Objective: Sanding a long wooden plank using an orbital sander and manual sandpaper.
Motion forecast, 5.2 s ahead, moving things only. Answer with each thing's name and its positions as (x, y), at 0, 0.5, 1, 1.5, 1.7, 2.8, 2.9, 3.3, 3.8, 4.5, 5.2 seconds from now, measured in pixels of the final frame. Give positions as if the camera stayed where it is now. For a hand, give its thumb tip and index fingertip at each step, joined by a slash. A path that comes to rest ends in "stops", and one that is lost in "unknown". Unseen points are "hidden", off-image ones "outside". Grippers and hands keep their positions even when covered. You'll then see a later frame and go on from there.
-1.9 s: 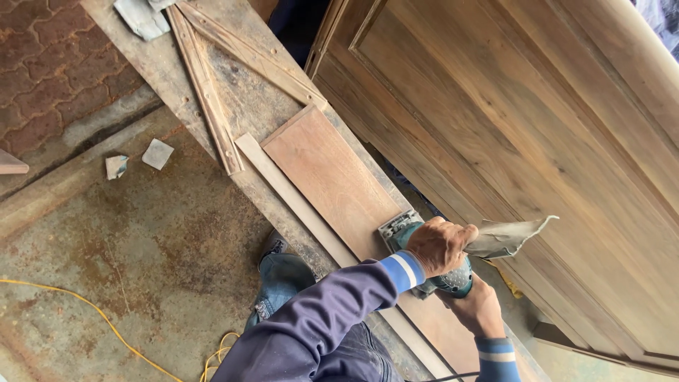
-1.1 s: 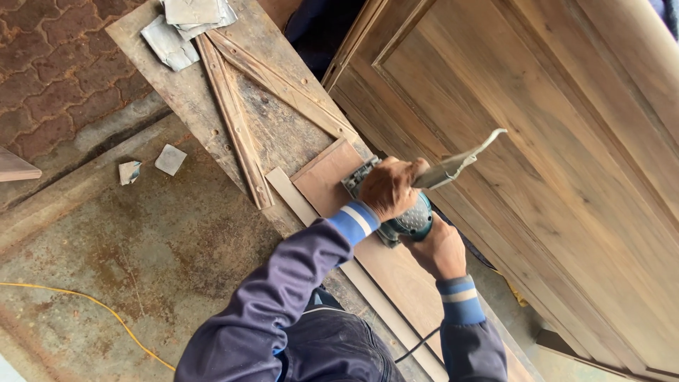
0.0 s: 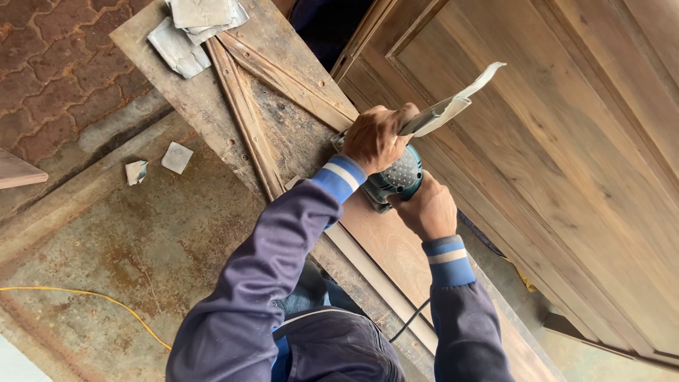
teal orbital sander: (389, 173) (377, 179) (372, 204) (459, 262) (476, 289) (413, 246) (419, 255) (456, 315) (455, 291) (387, 190) (350, 186)
worn grey sandpaper sheet: (446, 108) (425, 111) (408, 145) (532, 236) (557, 274) (448, 195) (459, 206) (529, 300) (532, 266) (442, 125) (386, 117)
left hand: (412, 126)/(408, 116) (395, 129)/(390, 121) (383, 162)/(380, 159) (487, 237)/(495, 231) (506, 273)/(513, 268) (419, 209)/(426, 204) (425, 220)/(432, 215) (482, 299)/(492, 295) (487, 271)/(492, 262) (412, 144)/(405, 134) (358, 136)/(354, 134)
right hand: (390, 199)/(411, 185) (381, 204)/(401, 186) (374, 229)/(394, 208) (459, 288)/(471, 270) (477, 317)/(489, 302) (414, 268)/(430, 251) (422, 279)/(437, 258) (466, 341)/(475, 322) (454, 313)/(464, 311) (389, 215)/(408, 198) (357, 214)/(373, 194)

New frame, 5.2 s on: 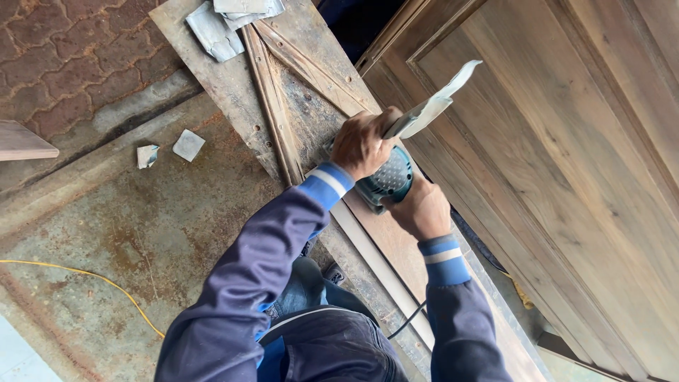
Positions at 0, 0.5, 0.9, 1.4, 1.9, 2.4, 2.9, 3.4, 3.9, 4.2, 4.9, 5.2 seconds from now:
teal orbital sander: (382, 175) (389, 208) (457, 283) outside outside (481, 302) (411, 221) (384, 204) (443, 272) (483, 317) (464, 282) (429, 234)
worn grey sandpaper sheet: (426, 109) (415, 152) (498, 247) outside outside (553, 280) (467, 161) (433, 132) (510, 228) (562, 296) (534, 249) (494, 180)
left hand: (397, 126)/(394, 123) (400, 171)/(393, 172) (467, 255)/(475, 251) outside outside (513, 288)/(521, 268) (434, 179)/(433, 160) (404, 150)/(397, 145) (472, 244)/(473, 228) (521, 304)/(526, 288) (497, 261)/(499, 246) (457, 196)/(462, 179)
right hand: (385, 203)/(402, 186) (388, 234)/(408, 221) (453, 307)/(470, 291) outside outside (482, 326)/(496, 308) (413, 241)/(434, 226) (391, 229)/(410, 209) (447, 297)/(457, 274) (485, 340)/(497, 340) (466, 308)/(479, 292) (431, 256)/(448, 238)

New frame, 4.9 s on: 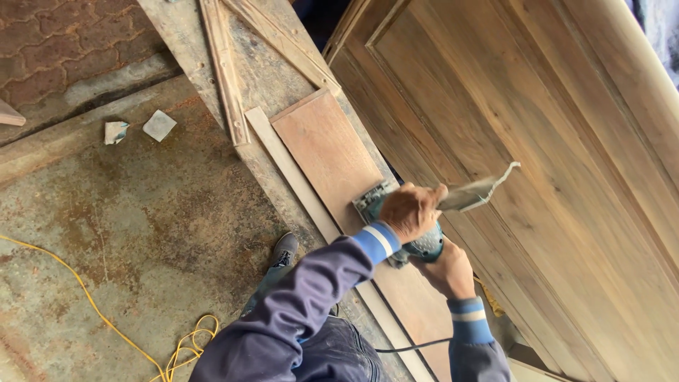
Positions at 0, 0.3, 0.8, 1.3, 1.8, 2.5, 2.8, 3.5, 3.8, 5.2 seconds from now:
teal orbital sander: (408, 232) (373, 178) (345, 114) (359, 138) (412, 227) (510, 380) outside (464, 305) (485, 356) (444, 334)
worn grey sandpaper sheet: (473, 193) (431, 119) (397, 35) (409, 68) (475, 181) outside outside (514, 286) (551, 359) (489, 324)
left hand: (440, 209)/(440, 191) (400, 140)/(402, 119) (363, 58)/(363, 44) (380, 90)/(374, 75) (440, 199)/(440, 185) outside outside (482, 284)/(496, 279) (507, 349)/(526, 338) (464, 317)/(476, 312)
right hand: (411, 259)/(425, 246) (374, 199)/(393, 185) (348, 139)/(368, 123) (361, 163)/(378, 146) (415, 252)/(428, 235) outside outside (465, 330)/(476, 323) outside (444, 358)/(454, 343)

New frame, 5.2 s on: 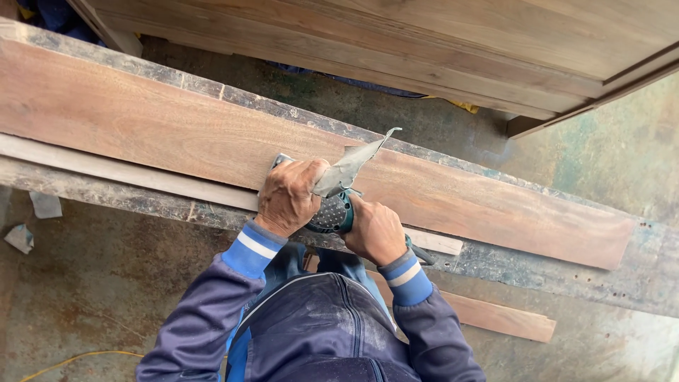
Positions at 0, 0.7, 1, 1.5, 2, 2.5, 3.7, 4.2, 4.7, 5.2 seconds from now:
teal orbital sander: (321, 208) (467, 230) (520, 230) (519, 211) (410, 173) (358, 157) (556, 250) (472, 247) (461, 256) (455, 260)
worn grey sandpaper sheet: (348, 167) (547, 212) (621, 219) (610, 184) (454, 117) (384, 88) (655, 234) (520, 207) (508, 219) (520, 238)
left hand: (322, 179)/(324, 166) (504, 215)/(509, 204) (578, 218)/(572, 210) (563, 189)/(563, 182) (421, 145)/(418, 132) (357, 117)/(351, 106) (606, 236)/(606, 226) (486, 221)/(491, 209) (470, 237)/(476, 225) (482, 244)/(490, 234)
right hand: (345, 226)/(349, 205) (484, 256)/(494, 229) (544, 258)/(556, 221) (539, 232)/(547, 217) (431, 190)/(435, 167) (379, 173)/(381, 148) (571, 269)/(581, 248) (486, 264)/(492, 240) (483, 271)/(492, 255) (478, 276)/(493, 272)

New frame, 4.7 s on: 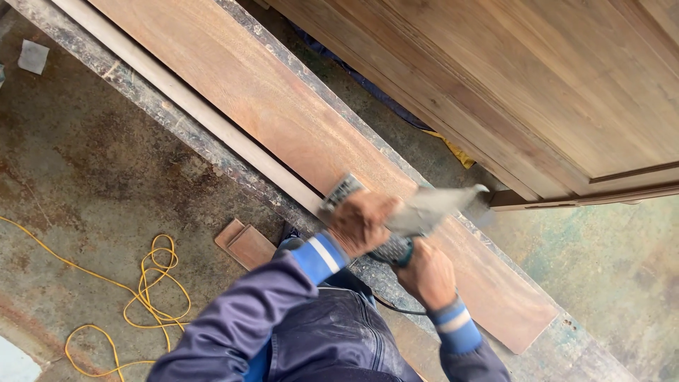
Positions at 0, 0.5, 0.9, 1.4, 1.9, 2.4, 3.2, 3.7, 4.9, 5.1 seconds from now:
teal orbital sander: (377, 232) (368, 232) (299, 173) (336, 209) (443, 299) (530, 358) (449, 277) (448, 267) (427, 233) (403, 209)
worn grey sandpaper sheet: (431, 208) (428, 220) (331, 134) (373, 175) (516, 299) outside (512, 267) (502, 246) (482, 207) (444, 171)
left hand: (390, 213)/(399, 200) (395, 218)/(401, 202) (296, 144)/(296, 138) (342, 187)/(345, 172) (468, 296)/(477, 288) (584, 381)/(589, 374) (478, 263)/(493, 250) (462, 250)/(474, 232) (441, 212)/(453, 194) (411, 183)/(419, 167)
right hand: (393, 262)/(409, 251) (387, 266)/(403, 269) (315, 197)/(329, 181) (349, 235)/(363, 216) (459, 327)/(468, 316) outside/(560, 369) (457, 301)/(473, 292) (459, 292)/(472, 272) (438, 257)/(451, 237) (418, 231)/(427, 209)

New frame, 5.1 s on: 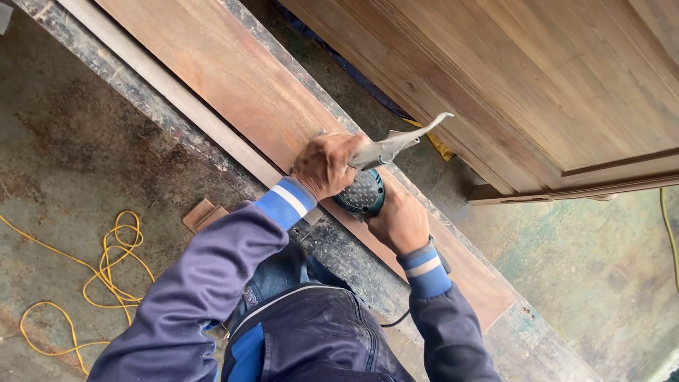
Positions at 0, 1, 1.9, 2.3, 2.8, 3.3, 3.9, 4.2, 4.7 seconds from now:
teal orbital sander: (351, 187) (501, 313) (406, 210) (452, 252) (526, 316) (513, 300) (404, 202) (345, 146) (416, 228)
worn grey sandpaper sheet: (390, 146) (593, 326) (446, 163) (515, 225) (623, 328) (602, 304) (462, 162) (387, 84) (481, 192)
left hand: (358, 160)/(364, 141) (552, 311)/(546, 303) (413, 176)/(414, 167) (468, 236)/(478, 220) (571, 316)/(577, 308) (548, 299)/(560, 290) (419, 174)/(422, 163) (358, 102)/(352, 94) (431, 208)/(442, 190)
right hand: (368, 211)/(378, 188) (516, 342)/(532, 324) (416, 233)/(431, 215) (463, 279)/(478, 258) (538, 349)/(551, 338) (526, 332)/(543, 322) (414, 228)/(430, 208) (357, 175)/(375, 154) (429, 255)/(440, 230)

